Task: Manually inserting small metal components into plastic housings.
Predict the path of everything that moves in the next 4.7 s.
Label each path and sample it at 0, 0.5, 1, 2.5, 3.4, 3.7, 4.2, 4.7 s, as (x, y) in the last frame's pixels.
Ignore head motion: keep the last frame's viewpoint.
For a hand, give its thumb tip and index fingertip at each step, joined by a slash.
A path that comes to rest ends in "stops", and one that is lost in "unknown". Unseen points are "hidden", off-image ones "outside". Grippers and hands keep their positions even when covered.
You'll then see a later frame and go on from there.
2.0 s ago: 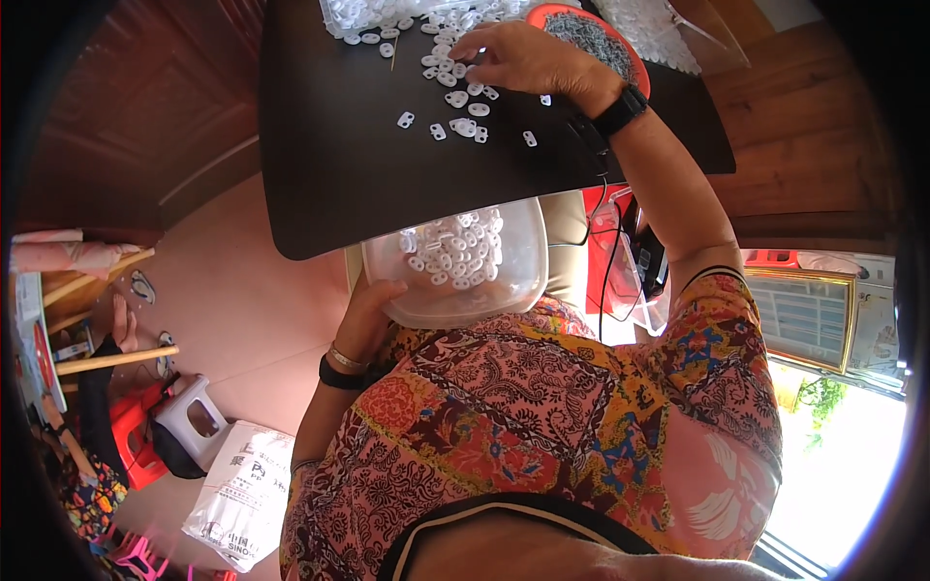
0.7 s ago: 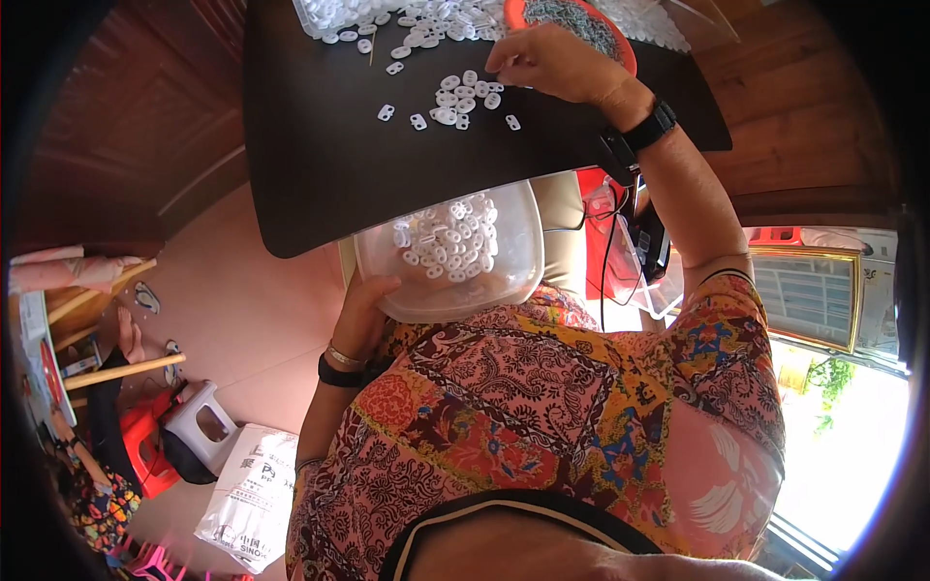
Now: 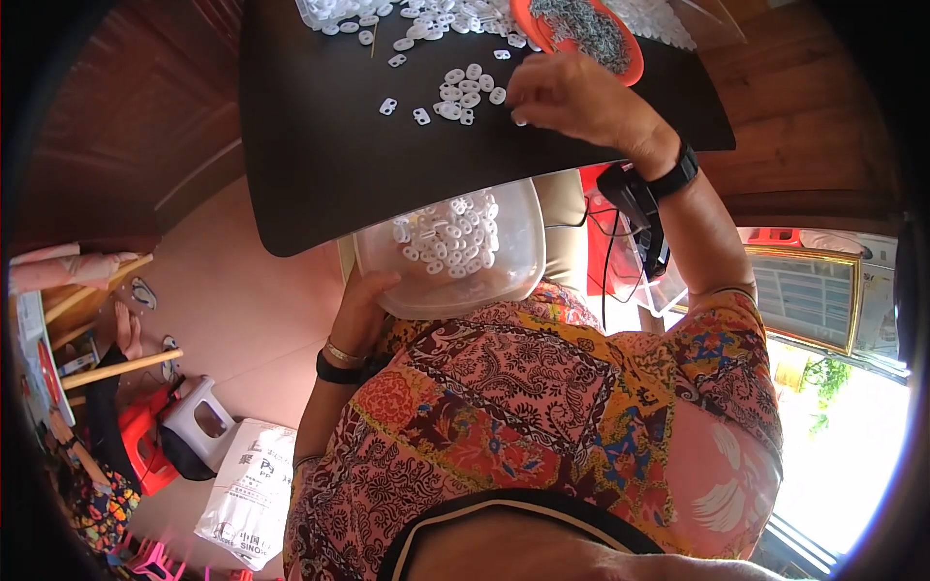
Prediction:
bunch of white oval plastic pieces: (465, 89) (462, 86) (509, 93) (501, 93) (496, 93) (488, 109) (457, 230) hidden
right hand: (524, 110)/(520, 102) (489, 112)/(470, 102) (541, 130)/(526, 116) (535, 125)/(505, 113) (506, 67)/(490, 59) (515, 101)/(472, 87) (476, 169)/(439, 156) (496, 133)/(462, 116)

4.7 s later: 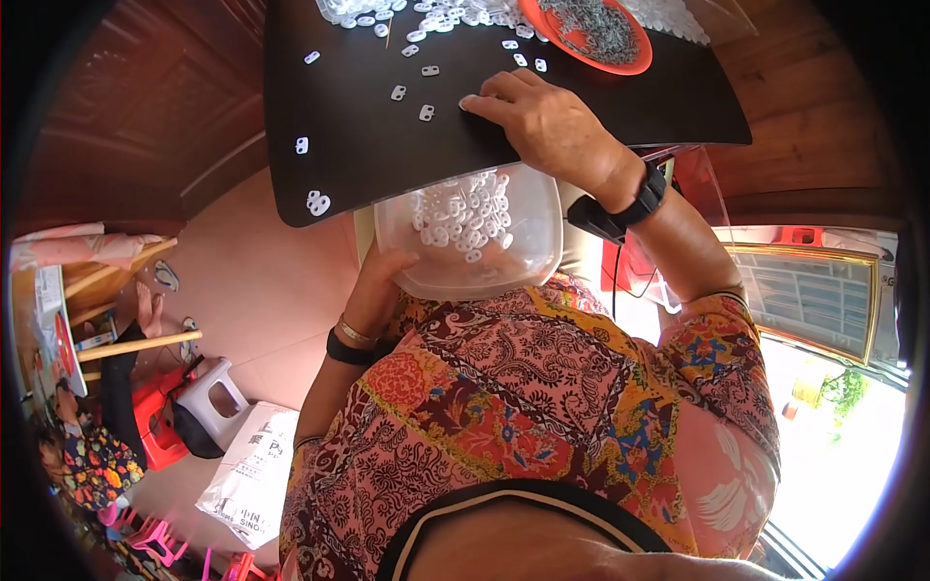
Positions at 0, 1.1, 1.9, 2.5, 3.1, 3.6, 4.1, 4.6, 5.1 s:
clear plastic tub of white parts: (469, 232) (718, 240) (675, 215) (703, 211) stops
small white two-hole plastic insert: hidden hidden hidden hidden hidden (382, 51) (412, 51) (448, 52) (439, 53)
left hand: (410, 256)/(414, 213) (449, 211)/(468, 198) (329, 184)/(283, 141) (314, 91)/(273, 75) (316, 38)/(328, 27) (311, 27)/(348, 24) (418, 35)/(445, 48) (426, 37)/(462, 54) (412, 44)/(436, 55)
right hand: (512, 119)/(476, 102) (691, 254)/(691, 237) (696, 252)/(716, 243) (696, 263)/(716, 256) (581, 135)/(574, 111) (440, 150)/(422, 138) (479, 78)/(475, 70) (463, 47)/(455, 40) (450, 49)/(447, 46)

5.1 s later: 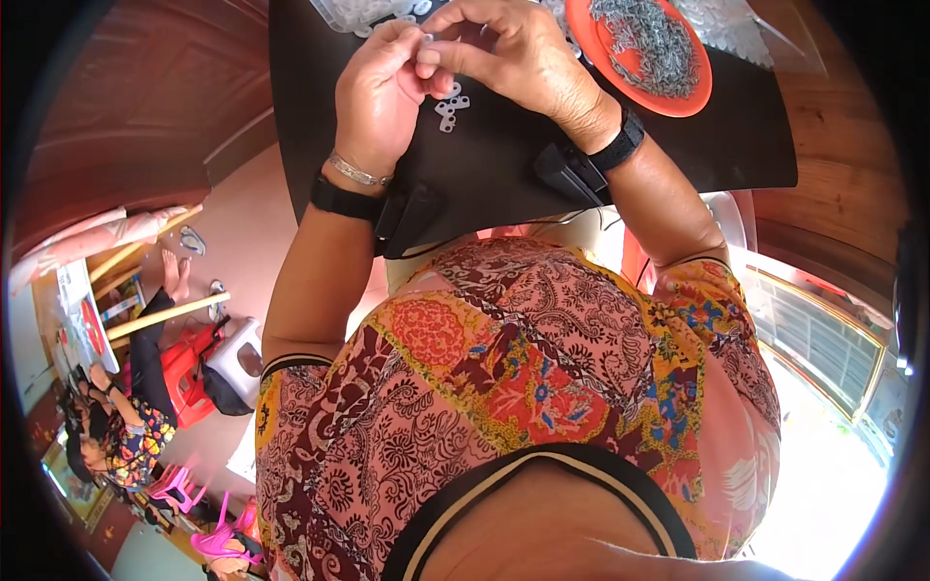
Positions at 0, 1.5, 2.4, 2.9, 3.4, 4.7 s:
small white two-hole plastic insert: (427, 41) (426, 30) (450, 37) (456, 43) (452, 43) (467, 46)
left hand: (402, 31)/(427, 40) (427, 36)/(440, 46) (444, 33)/(451, 49) (448, 37)/(454, 53) (447, 40)/(452, 55) (466, 46)/(462, 60)
right hand: (435, 40)/(433, 35) (446, 38)/(442, 28) (602, 26)/(602, 21) (595, 25)/(600, 22) (609, 17)/(603, 9) (476, 26)/(471, 32)

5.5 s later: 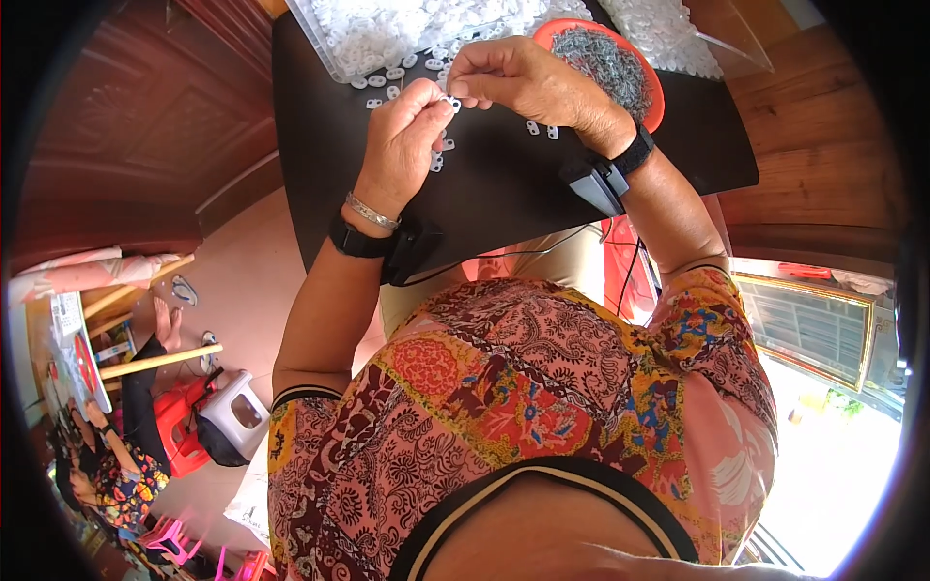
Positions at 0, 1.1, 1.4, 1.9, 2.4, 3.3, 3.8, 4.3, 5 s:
small white two-hole plastic insert: (453, 105) (356, 67) (368, 69) (390, 74) (421, 97) (425, 103) (427, 106) (421, 105) (416, 96)
tiny metal spring: (448, 93) hidden hidden hidden (422, 86) (425, 93) (426, 96) hidden hidden
left hand: (448, 104)/(445, 117) (351, 69)/(362, 76) (360, 70)/(368, 78) (382, 74)/(390, 83) (417, 93)/(419, 111) unknown
right hand: (458, 89)/(455, 94) (431, 69)/(430, 67) (434, 130)/(434, 120) (431, 88)/(427, 83) (448, 67)/(428, 64) (438, 77)/(427, 72) (437, 80)/(425, 76) (431, 98)/(419, 79) (429, 107)/(411, 81)

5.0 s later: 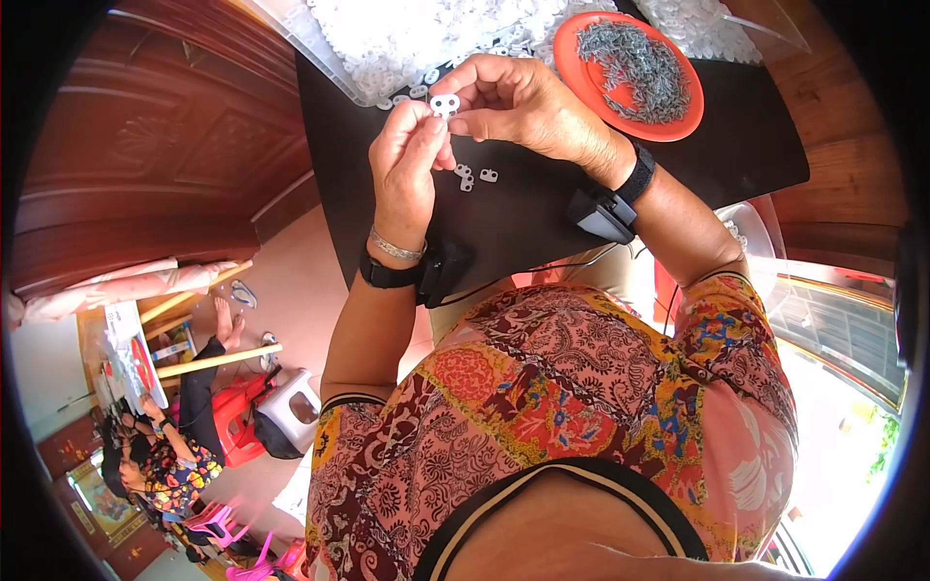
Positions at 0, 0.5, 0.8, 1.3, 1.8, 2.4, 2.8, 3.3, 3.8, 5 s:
small white two-hole plastic insert: (443, 116) (443, 120) (445, 125) (449, 143) (452, 156) (497, 38) hidden hidden hidden hidden
white oval plastic housing: (445, 103) (444, 108) (445, 112) (447, 133) (449, 148) (498, 34) hidden hidden hidden hidden
left hand: (435, 115)/(444, 130) (429, 122)/(433, 114) (438, 135)/(428, 109) (446, 149)/(431, 122) (448, 164)/(435, 142) (401, 116)/(400, 109) (390, 91)/(391, 93) (395, 81)/(397, 83) (413, 80)/(420, 86) (424, 96)/(451, 85)
right hand: (456, 127)/(436, 102) (457, 131)/(431, 107) (461, 137)/(429, 106) (464, 157)/(426, 122) (463, 167)/(431, 144) (500, 59)/(492, 37) unknown

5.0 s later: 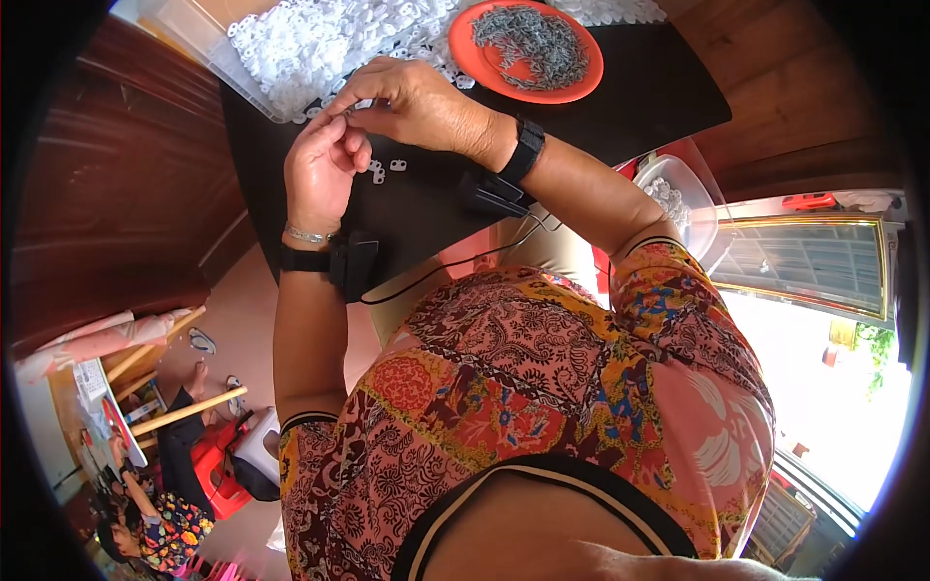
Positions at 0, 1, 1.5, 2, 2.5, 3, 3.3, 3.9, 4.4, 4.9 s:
small white two-hole plastic insert: (331, 115) (351, 115) (353, 115) (364, 107) (359, 113) (358, 120) (360, 122) (361, 129) (313, 118) (325, 113)
tiny metal spring: hidden hidden hidden hidden (361, 97) (353, 110) (353, 113) (350, 121) hidden hidden
left hand: (335, 117)/(360, 102) (342, 116)/(356, 122) (345, 115)/(358, 125) (356, 110)/(366, 121) (353, 114)/(363, 125) (351, 120)/(362, 130) (353, 121)/(362, 134) (354, 125)/(365, 137) (307, 120)/(319, 127) (316, 115)/(329, 123)
right hand: (355, 122)/(336, 112) (532, 47)/(526, 41) (524, 56)/(528, 55) (510, 32)/(511, 30) (354, 83)/(359, 92) (347, 98)/(350, 108) (349, 104)/(352, 114) (353, 115)/(355, 122) (381, 69)/(380, 63) (378, 101)/(377, 89)

